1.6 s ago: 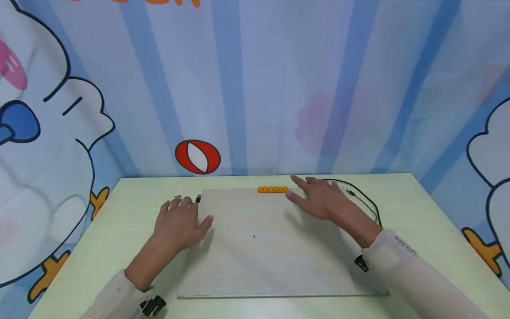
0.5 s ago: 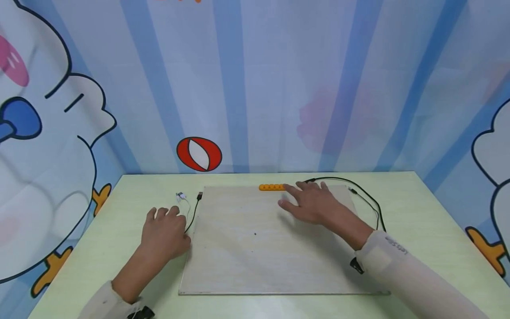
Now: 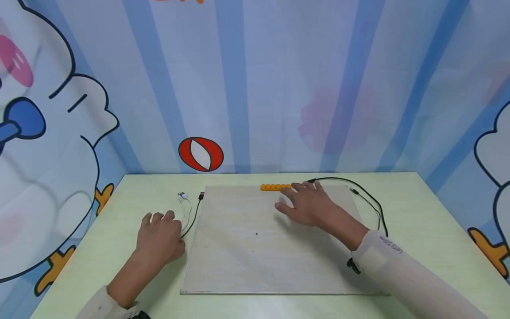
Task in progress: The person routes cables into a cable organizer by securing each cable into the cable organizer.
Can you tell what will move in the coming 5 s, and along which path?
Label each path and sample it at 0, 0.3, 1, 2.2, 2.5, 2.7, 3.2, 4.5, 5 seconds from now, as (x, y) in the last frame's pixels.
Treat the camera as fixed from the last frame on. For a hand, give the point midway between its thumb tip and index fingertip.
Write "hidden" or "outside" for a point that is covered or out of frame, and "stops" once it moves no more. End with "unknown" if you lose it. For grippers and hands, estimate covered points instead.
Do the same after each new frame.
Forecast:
right hand: (277, 194) (273, 195) (265, 202) (243, 215) (236, 216) (231, 214) (215, 215) (206, 200) (205, 197)

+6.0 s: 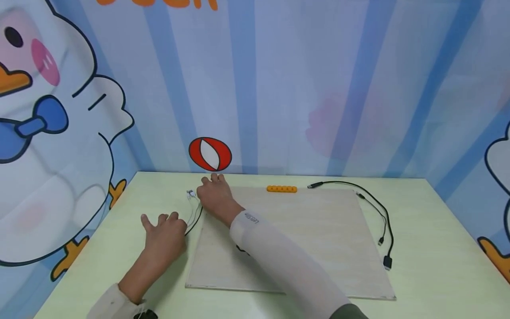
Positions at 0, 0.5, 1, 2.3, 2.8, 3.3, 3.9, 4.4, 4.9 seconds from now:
short black USB cable: (195, 222) (195, 223) (195, 222) (220, 222) (233, 221) (242, 218) (249, 215) (257, 213) (262, 212)
left hand: (186, 231) (186, 231) (185, 232) (212, 236) (226, 236) (235, 235) (243, 230) (251, 229) (257, 227)
right hand: (208, 194) (207, 195) (205, 196) (235, 192) (247, 192) (253, 190) (258, 189) (265, 189) (270, 188)

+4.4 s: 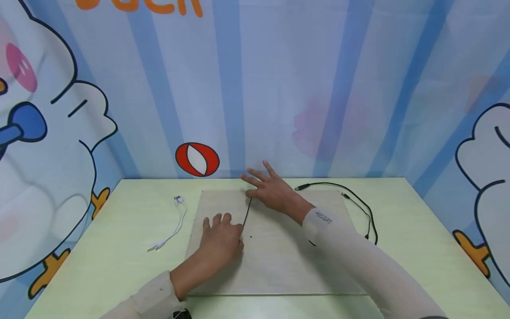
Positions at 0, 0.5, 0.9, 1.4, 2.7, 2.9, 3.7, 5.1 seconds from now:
short black USB cable: (246, 216) (252, 215) (253, 213) (256, 209) (255, 204) (255, 204) (250, 203) (251, 222)
left hand: (240, 232) (247, 230) (250, 229) (256, 225) (259, 222) (259, 221) (258, 221) (253, 225)
right hand: (253, 192) (259, 191) (259, 190) (262, 188) (260, 184) (260, 184) (259, 184) (248, 189)

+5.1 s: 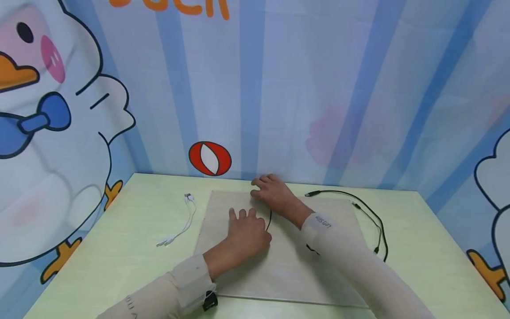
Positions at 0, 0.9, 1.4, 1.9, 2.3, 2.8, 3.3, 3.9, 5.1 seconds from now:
left hand: (261, 227) (246, 230) (237, 230) (231, 231) (222, 230) (209, 227) (192, 226) (186, 228) (183, 240)
right hand: (257, 191) (246, 195) (241, 198) (238, 198) (236, 199) (233, 200) (226, 202) (218, 204) (200, 209)

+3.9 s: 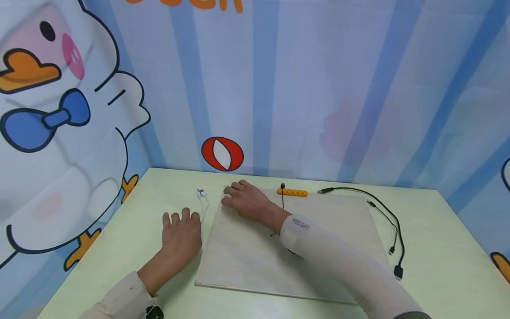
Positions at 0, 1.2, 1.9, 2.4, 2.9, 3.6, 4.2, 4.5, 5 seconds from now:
short white cable: (205, 214) (205, 214) (213, 223) (208, 217) (211, 216) (223, 222) (234, 224) (240, 224) (250, 218)
left hand: (199, 222) (196, 234) (193, 235) (194, 234) (196, 240) (204, 237) (217, 233) (225, 233) (237, 230)
right hand: (230, 199) (212, 204) (214, 201) (214, 202) (213, 199) (223, 198) (234, 198) (239, 196) (246, 194)

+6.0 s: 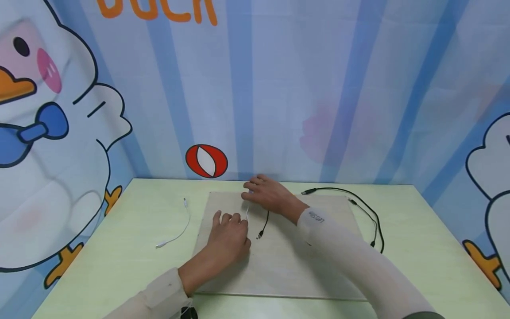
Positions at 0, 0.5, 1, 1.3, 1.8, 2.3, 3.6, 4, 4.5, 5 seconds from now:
short white cable: (247, 214) (258, 211) (267, 209) (269, 208) (270, 205) (272, 204) (272, 205) (272, 205) (272, 210) (273, 212)
left hand: (246, 229) (257, 228) (266, 225) (268, 224) (272, 223) (274, 223) (272, 223) (270, 221) (262, 223) (254, 227)
right hand: (251, 193) (259, 192) (265, 192) (268, 190) (270, 188) (270, 187) (269, 189) (268, 187) (262, 183) (257, 188)

